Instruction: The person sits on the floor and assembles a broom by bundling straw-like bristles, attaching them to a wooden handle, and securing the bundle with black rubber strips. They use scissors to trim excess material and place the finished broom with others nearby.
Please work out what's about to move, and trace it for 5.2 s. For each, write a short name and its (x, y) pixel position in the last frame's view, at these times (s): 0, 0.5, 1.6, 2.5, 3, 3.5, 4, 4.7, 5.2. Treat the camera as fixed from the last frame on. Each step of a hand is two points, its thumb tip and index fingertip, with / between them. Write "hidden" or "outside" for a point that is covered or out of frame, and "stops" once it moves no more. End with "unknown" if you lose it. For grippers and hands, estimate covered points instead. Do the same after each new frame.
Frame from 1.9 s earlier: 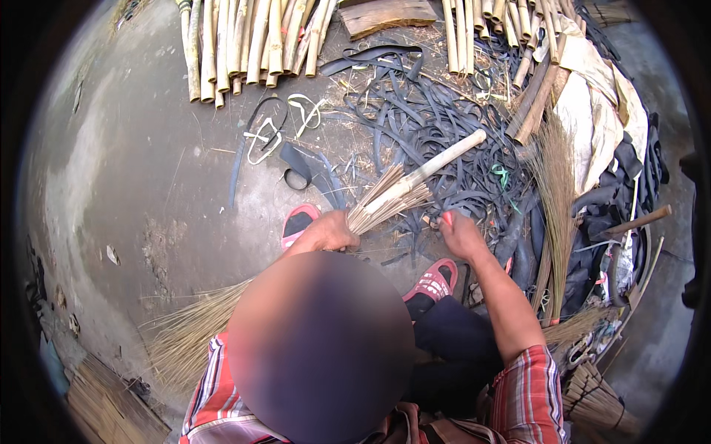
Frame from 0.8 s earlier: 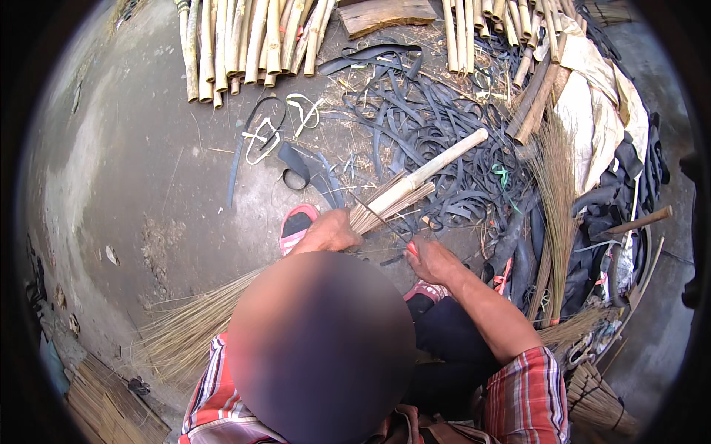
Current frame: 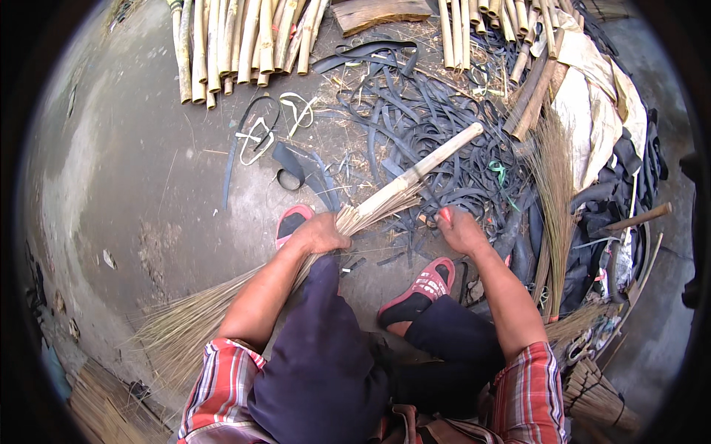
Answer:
knife with red handle: (429, 198) (384, 224) (395, 212) (413, 214) (412, 211) (391, 230) (449, 191) (408, 224) (453, 179)
left hand: (350, 246)/(342, 227) (353, 237)/(337, 217) (355, 240)/(345, 222) (356, 240)/(348, 225) (349, 230)/(334, 215) (348, 230)/(335, 214) (347, 235)/(333, 212) (354, 236)/(345, 212) (346, 238)/(336, 220)
right hand: (434, 221)/(441, 219) (398, 251)/(406, 245) (400, 245)/(410, 241) (414, 244)/(422, 240) (423, 238)/(434, 238) (405, 257)/(413, 250) (432, 221)/(440, 222) (415, 245)/(423, 240) (442, 209)/(446, 210)

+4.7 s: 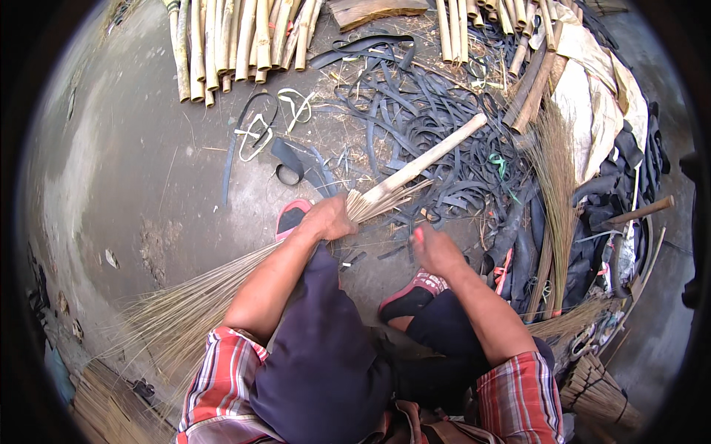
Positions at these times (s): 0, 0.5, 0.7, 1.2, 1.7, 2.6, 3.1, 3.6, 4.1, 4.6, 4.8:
knife with red handle: (408, 218) (453, 172) (405, 211) (381, 220) (422, 198) (379, 222) (374, 224) (385, 220) (387, 219) (382, 228) (373, 228)
right hand: (416, 238)/(424, 233) (442, 202)/(446, 203) (418, 230)/(428, 226) (395, 241)/(407, 238) (424, 221)/(435, 222) (394, 244)/(403, 239) (388, 248)/(397, 243) (389, 248)/(397, 243) (388, 252)/(395, 246) stops

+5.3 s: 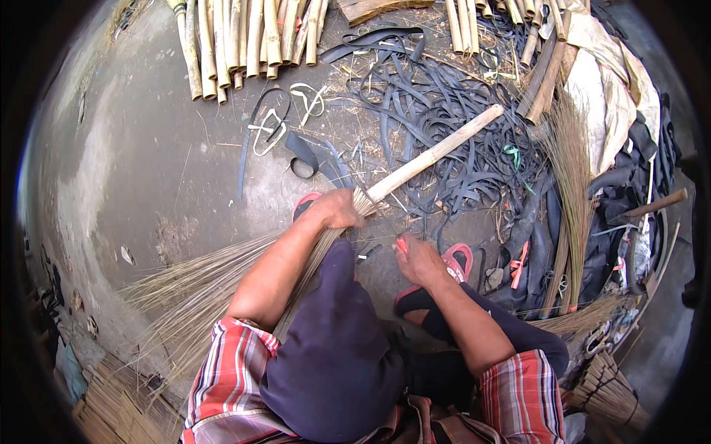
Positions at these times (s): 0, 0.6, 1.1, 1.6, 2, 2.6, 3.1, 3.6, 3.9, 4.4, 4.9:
straw broom with bamboo handle: (361, 203) (361, 203) (362, 204) (361, 206) (359, 209) (357, 210) (357, 206) (353, 210) (357, 208) (354, 206) (347, 202)
knife with red handle: (389, 223) (395, 218) (389, 217) (385, 218) (448, 188) stops
left hand: (363, 224)/(350, 205) (361, 221)/(347, 203) (362, 224)/(348, 214) (362, 226)/(362, 229) (363, 227)/(365, 232) (367, 230)/(347, 214) (360, 225)/(343, 218) (360, 232)/(346, 213) (361, 230)/(347, 210) (347, 216)/(341, 207) (344, 216)/(335, 207)
right hand: (398, 247)/(406, 242) (400, 241)/(408, 236) (398, 242)/(407, 237) (392, 245)/(401, 237) (373, 225)/(355, 191) (366, 205)/(365, 200) (370, 211)/(344, 177) (364, 203)/(362, 199) (365, 204)/(361, 197) (364, 201)/(361, 197) (452, 162)/(462, 148)

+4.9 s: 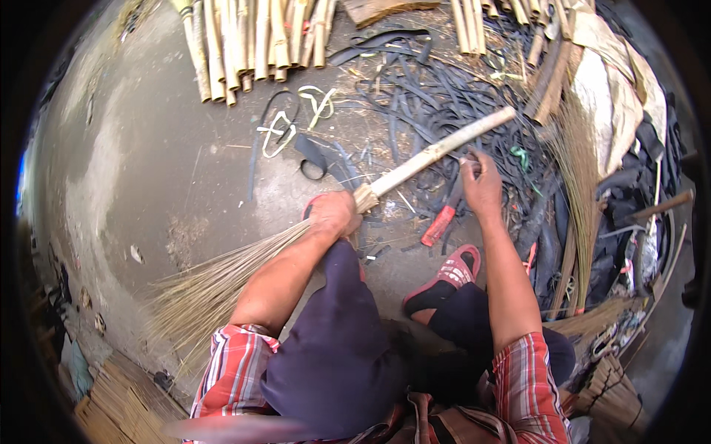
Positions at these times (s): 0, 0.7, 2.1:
black rubber strip: hidden (469, 220) (368, 200)
right hand: (460, 164)/(470, 150) (468, 232)/(469, 231) (366, 202)/(369, 213)

